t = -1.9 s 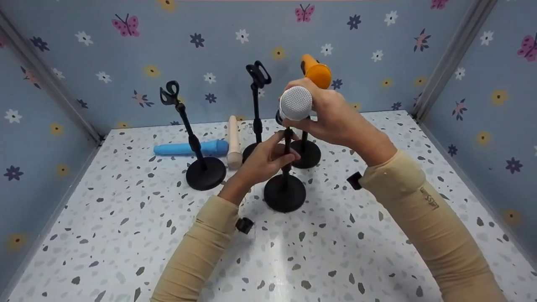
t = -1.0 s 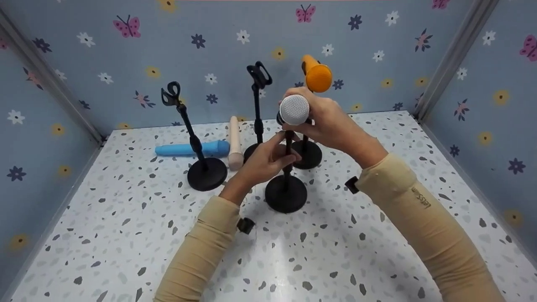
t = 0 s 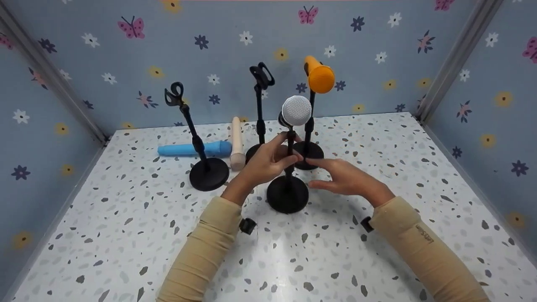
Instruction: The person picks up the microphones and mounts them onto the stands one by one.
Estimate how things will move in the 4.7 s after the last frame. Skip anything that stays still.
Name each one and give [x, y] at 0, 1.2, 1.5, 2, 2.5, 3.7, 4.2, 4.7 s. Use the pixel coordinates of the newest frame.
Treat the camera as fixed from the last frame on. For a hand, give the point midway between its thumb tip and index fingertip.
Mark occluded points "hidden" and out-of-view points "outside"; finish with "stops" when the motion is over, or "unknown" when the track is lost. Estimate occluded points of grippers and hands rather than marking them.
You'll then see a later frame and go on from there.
left hand: [293, 146] [292, 156] [290, 159] [291, 159] [292, 153] stops
right hand: [301, 169] [283, 181] stops

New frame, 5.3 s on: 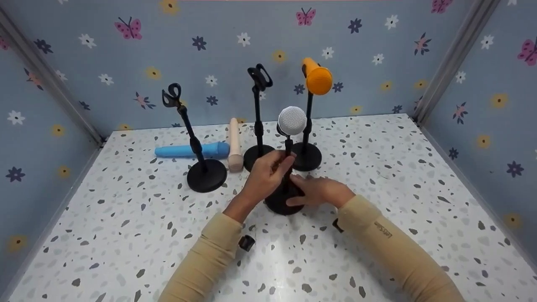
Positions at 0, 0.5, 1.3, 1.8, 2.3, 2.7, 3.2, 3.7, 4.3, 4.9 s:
white microphone: [291, 122] [291, 122] [291, 122] [291, 121] [290, 121] [291, 120] [291, 120] [290, 120] [316, 117] [342, 115]
black microphone stand: [287, 169] [287, 169] [287, 168] [287, 169] [286, 168] [287, 168] [287, 167] [287, 168] [308, 165] [336, 160]
left hand: [289, 156] [288, 159] [289, 164] [289, 164] [290, 164] [277, 177] [273, 194] [273, 193] [289, 189] [313, 183]

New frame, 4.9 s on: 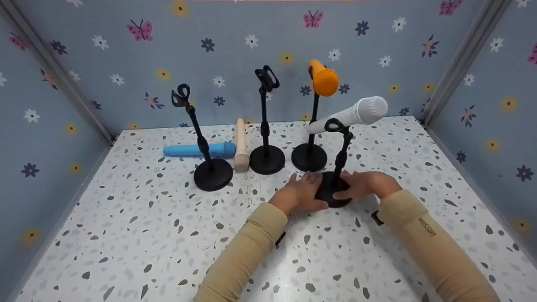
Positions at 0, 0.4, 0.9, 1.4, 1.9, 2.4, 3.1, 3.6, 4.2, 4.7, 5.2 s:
white microphone: [348, 117] [367, 114] [380, 101] [376, 92] [376, 87] stops
black microphone stand: [341, 160] [356, 157] [364, 146] [361, 137] [360, 132] stops
left hand: [318, 184] [332, 182] [334, 170] [330, 165] [330, 167] [324, 166] [258, 167] [209, 168] stops
right hand: [330, 179] [341, 179] [351, 166] [349, 161] [351, 154] [350, 154] [297, 169] [272, 165] [249, 160] [237, 156] [237, 155]

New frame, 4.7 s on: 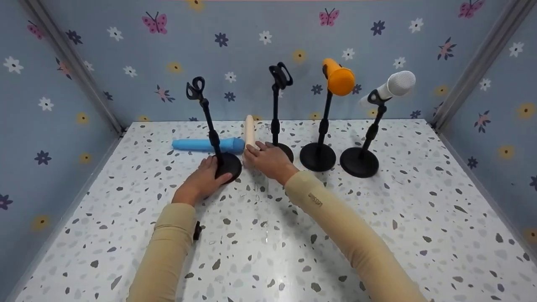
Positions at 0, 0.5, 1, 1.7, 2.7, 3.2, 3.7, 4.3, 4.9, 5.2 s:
beige microphone: [250, 139] [249, 139] [250, 152] [253, 165] [253, 174] [268, 158] [299, 154] [324, 155] [335, 157] [338, 159]
right hand: [246, 153] [246, 151] [242, 163] [245, 174] [246, 177] [256, 160] [283, 159] [309, 156] [320, 157] [324, 162]

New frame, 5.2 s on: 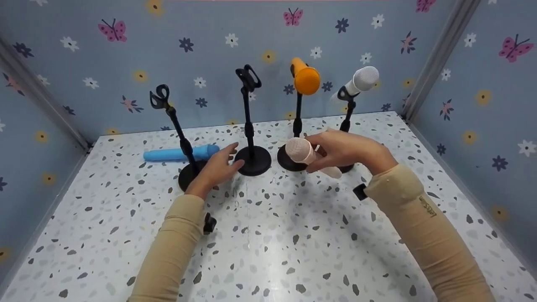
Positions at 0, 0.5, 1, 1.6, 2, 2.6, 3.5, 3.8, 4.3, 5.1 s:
beige microphone: [313, 158] [316, 160] [315, 160] [314, 160] [320, 163] [319, 162] [316, 153] [314, 144] [311, 141] [312, 100]
black microphone stand: [249, 128] [249, 128] [249, 129] [251, 135] [255, 145] [255, 146] [265, 153] stops
left hand: [234, 148] [247, 150] [248, 152] [249, 159] [253, 167] [253, 159] [264, 164] [270, 156] [269, 154] [270, 136]
right hand: [298, 162] [303, 163] [301, 165] [299, 163] [306, 167] [305, 167] [301, 154] [297, 140] [297, 139] [290, 102]

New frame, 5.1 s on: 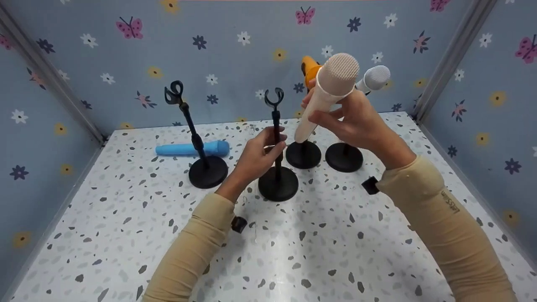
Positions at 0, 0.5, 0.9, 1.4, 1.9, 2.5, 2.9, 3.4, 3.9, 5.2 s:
beige microphone: [323, 97] [315, 69] [300, 61] [292, 64] [282, 62] [288, 77] [285, 84] [286, 86] [281, 93] [276, 93]
left hand: [279, 133] [279, 129] [280, 113] [282, 110] [283, 109] [286, 109] [283, 125] [279, 131] stops
right hand: [301, 99] [289, 68] [275, 64] [269, 68] [262, 57] [266, 78] [262, 88] [261, 89] [260, 93] [260, 95]

